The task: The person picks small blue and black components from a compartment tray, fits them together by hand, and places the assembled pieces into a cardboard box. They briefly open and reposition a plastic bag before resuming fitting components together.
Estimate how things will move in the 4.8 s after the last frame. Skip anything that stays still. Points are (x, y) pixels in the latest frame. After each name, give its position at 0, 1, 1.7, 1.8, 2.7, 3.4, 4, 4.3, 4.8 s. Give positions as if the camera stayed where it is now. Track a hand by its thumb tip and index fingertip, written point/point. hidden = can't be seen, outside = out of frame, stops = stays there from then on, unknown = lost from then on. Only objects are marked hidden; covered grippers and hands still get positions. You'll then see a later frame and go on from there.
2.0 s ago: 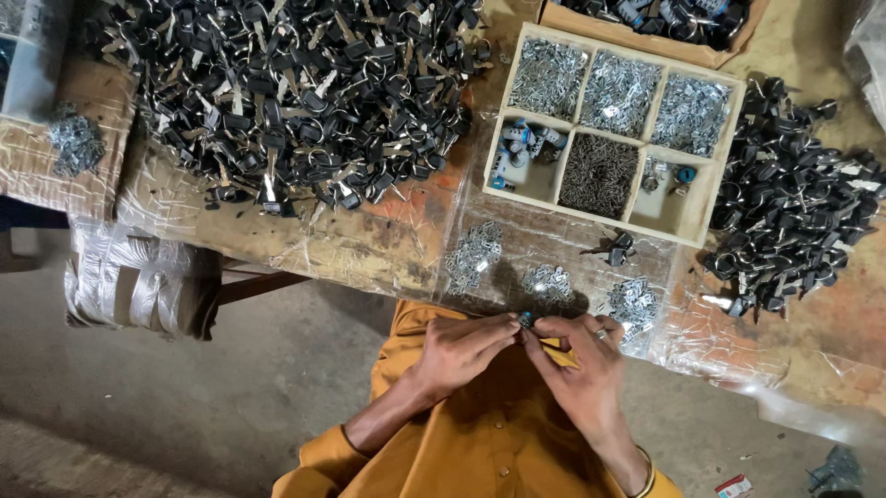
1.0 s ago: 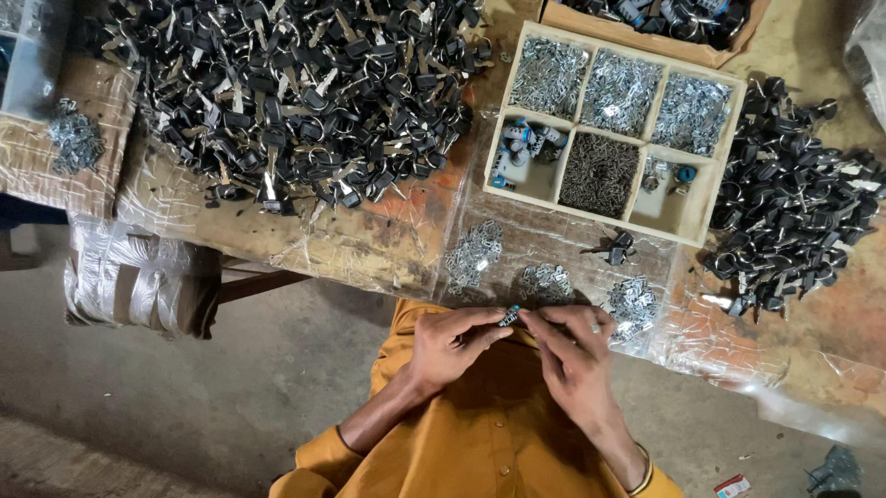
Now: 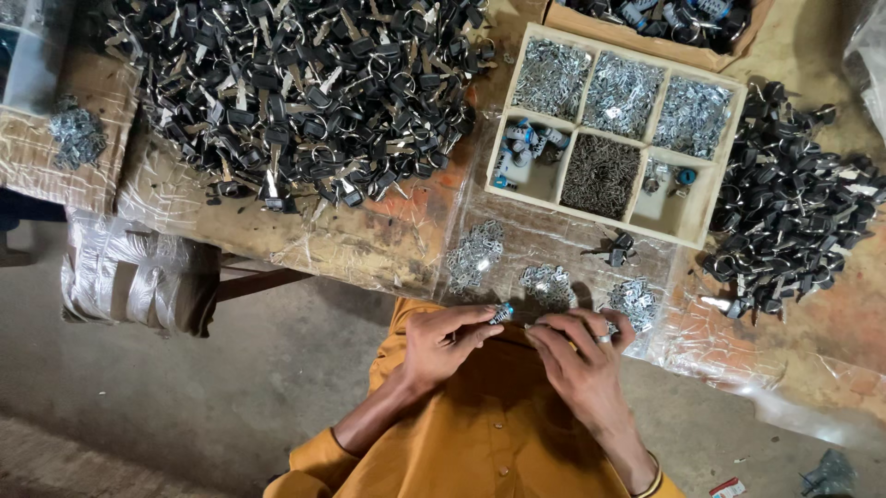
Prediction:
blue-tipped metal lock cylinder: (503, 314) (519, 318) (514, 327) (507, 319) (531, 341) (537, 344) (544, 349) stops
pair of black-headed keys on a ring: (617, 249) (617, 249) (630, 257) (623, 262) (545, 369) (552, 343) (556, 346) stops
left hand: (494, 328)/(490, 312) (502, 335)/(506, 324) (518, 335)/(518, 315) (513, 333)/(514, 307) (524, 343)/(492, 337) (535, 353)/(521, 340) (538, 356)/(525, 339) (540, 358)/(515, 343) (538, 356)/(513, 341)
right hand: (532, 337)/(533, 327) (522, 336)/(534, 321) (620, 277)/(636, 257) (623, 289)/(639, 272) (550, 389)/(553, 376) (554, 360)/(552, 349) (554, 364)/(557, 352) stops

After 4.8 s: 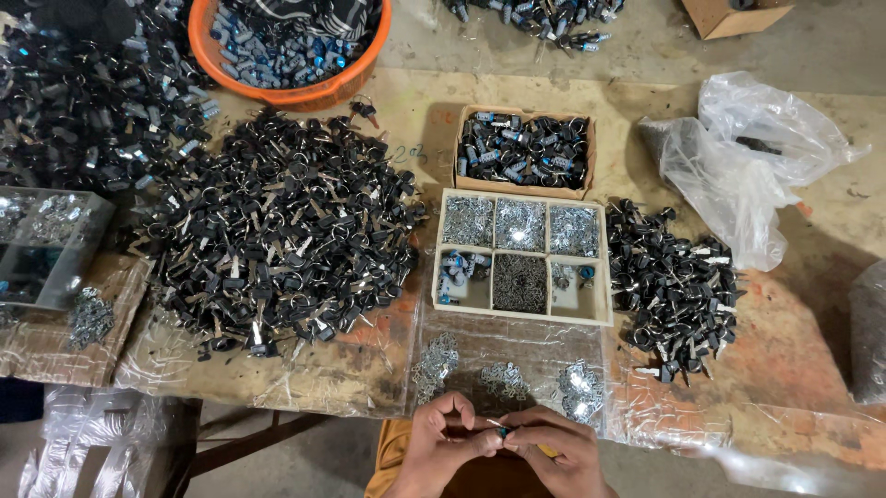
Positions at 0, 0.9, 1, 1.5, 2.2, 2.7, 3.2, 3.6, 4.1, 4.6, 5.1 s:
blue-tipped metal lock cylinder: hidden hidden hidden hidden hidden hidden hidden hidden (502, 281) (498, 263) (493, 266)
pair of black-headed keys on a ring: hidden hidden hidden hidden hidden hidden hidden (692, 326) (690, 341) (710, 339) (585, 344)
left hand: (493, 438)/(470, 429) (478, 422)/(444, 419) (480, 425)/(447, 424) (487, 435)/(482, 418) (455, 407)/(451, 397) (441, 307)/(436, 291) (442, 296)/(429, 295) (454, 294)/(446, 292) (501, 290)/(502, 280) (499, 275)/(514, 253) (493, 277)/(497, 258)
right hand: (510, 443)/(511, 434) (526, 432)/(528, 418) (524, 434)/(524, 423) (505, 437)/(499, 421) (584, 216)/(577, 200) (632, 315)/(629, 294) (645, 333)/(640, 312) (692, 317)/(692, 301) (659, 324)/(675, 313) (685, 317)/(695, 316) (583, 345)/(588, 331)

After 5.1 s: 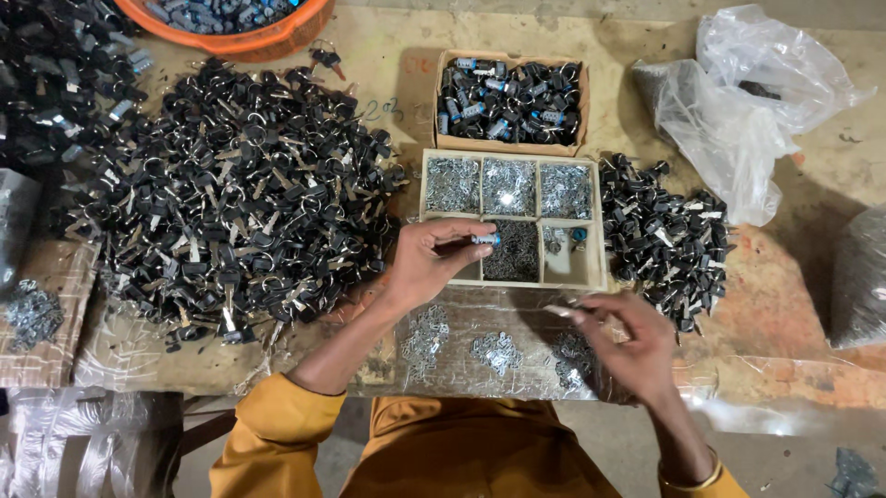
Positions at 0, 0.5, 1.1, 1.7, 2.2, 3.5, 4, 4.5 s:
pair of black-headed keys on a ring: (581, 313) (554, 296) (547, 301) stops
right hand: (582, 317)/(587, 303) (554, 315)/(550, 301) (517, 251)/(520, 242) (512, 242)/(517, 234) (512, 240)/(507, 230) (515, 249)/(514, 236) (508, 243)/(503, 234) (501, 247)/(497, 238)

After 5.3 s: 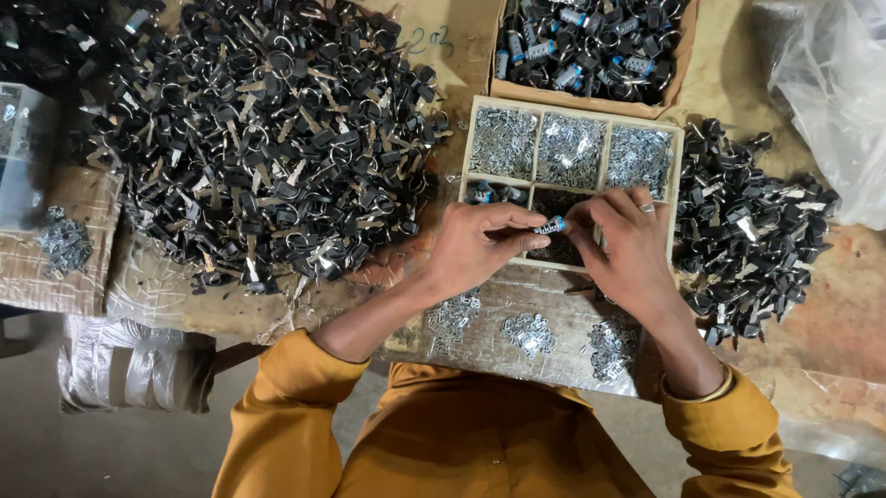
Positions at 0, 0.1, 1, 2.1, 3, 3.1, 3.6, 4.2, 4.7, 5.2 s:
right hand: (569, 227)/(575, 220) (572, 219)/(579, 212) (557, 235)/(557, 225) (572, 230)/(574, 220) (568, 225)/(570, 219) (568, 225)/(571, 219) (569, 226)/(569, 216) (559, 228)/(560, 216) (560, 236)/(553, 220) (607, 268)/(602, 256)

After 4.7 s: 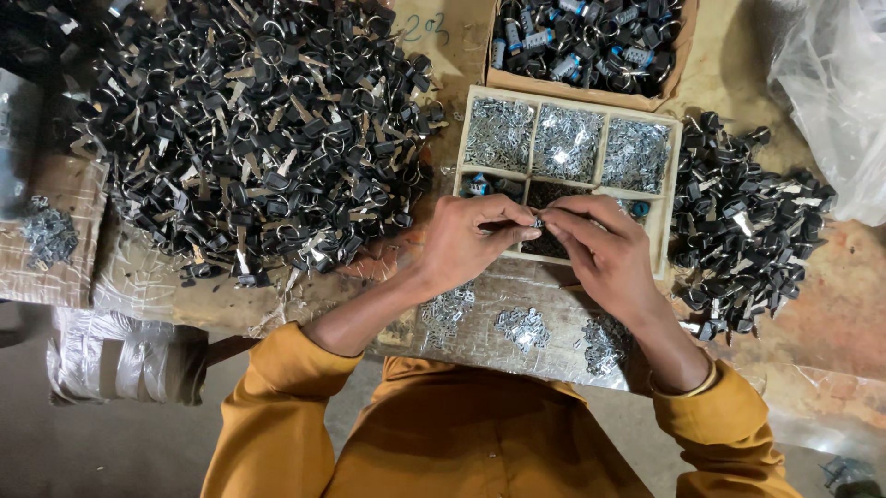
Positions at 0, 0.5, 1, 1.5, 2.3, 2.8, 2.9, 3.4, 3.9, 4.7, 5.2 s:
blue-tipped metal lock cylinder: (537, 224) (540, 217) (539, 213) (464, 268) (456, 365) (481, 366) (482, 366) (476, 371) (479, 367) (501, 374) (477, 370)
left hand: (531, 232)/(531, 217) (529, 228)/(527, 214) (530, 224)/(523, 209) (452, 284)/(444, 268) (449, 380)/(446, 360) (477, 380)/(470, 362) (477, 380)/(470, 361) (471, 382)/(466, 366) (475, 380)/(467, 362) (491, 389)/(491, 376) (471, 385)/(465, 368)
right hand: (556, 230)/(549, 213) (603, 262)/(598, 251) (553, 331)/(555, 329) (456, 340)/(464, 299) (493, 387)/(488, 372) (505, 378)/(503, 369) (501, 378)/(504, 369) (488, 379)/(485, 361) (510, 380)/(509, 368) (512, 392)/(526, 366) (498, 387)/(501, 369)

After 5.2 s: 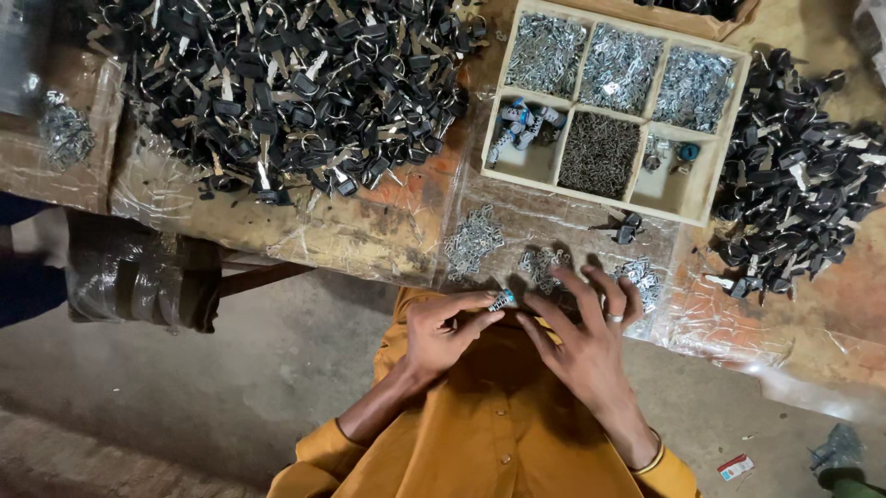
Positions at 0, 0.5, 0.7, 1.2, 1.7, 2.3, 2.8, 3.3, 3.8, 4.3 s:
blue-tipped metal lock cylinder: (501, 300) (512, 301) (518, 303) (533, 312) (522, 306) (523, 304) (490, 297) (469, 291) (525, 302) (534, 309)
left hand: (494, 314)/(489, 297) (505, 316)/(500, 299) (512, 316)/(507, 299) (519, 330)/(520, 319) (515, 321)/(508, 304) (516, 319)/(511, 300) (484, 313)/(476, 298) (464, 306)/(455, 290) (517, 319)/(512, 299) (519, 325)/(519, 313)
right hand: (523, 318)/(529, 298) (539, 328)/(532, 312) (547, 322)/(545, 311) (540, 333)/(547, 317) (558, 327)/(575, 302) (542, 319)/(549, 309) (510, 317)/(523, 303) (510, 315)/(509, 305) (549, 314)/(555, 306) (539, 330)/(547, 319)

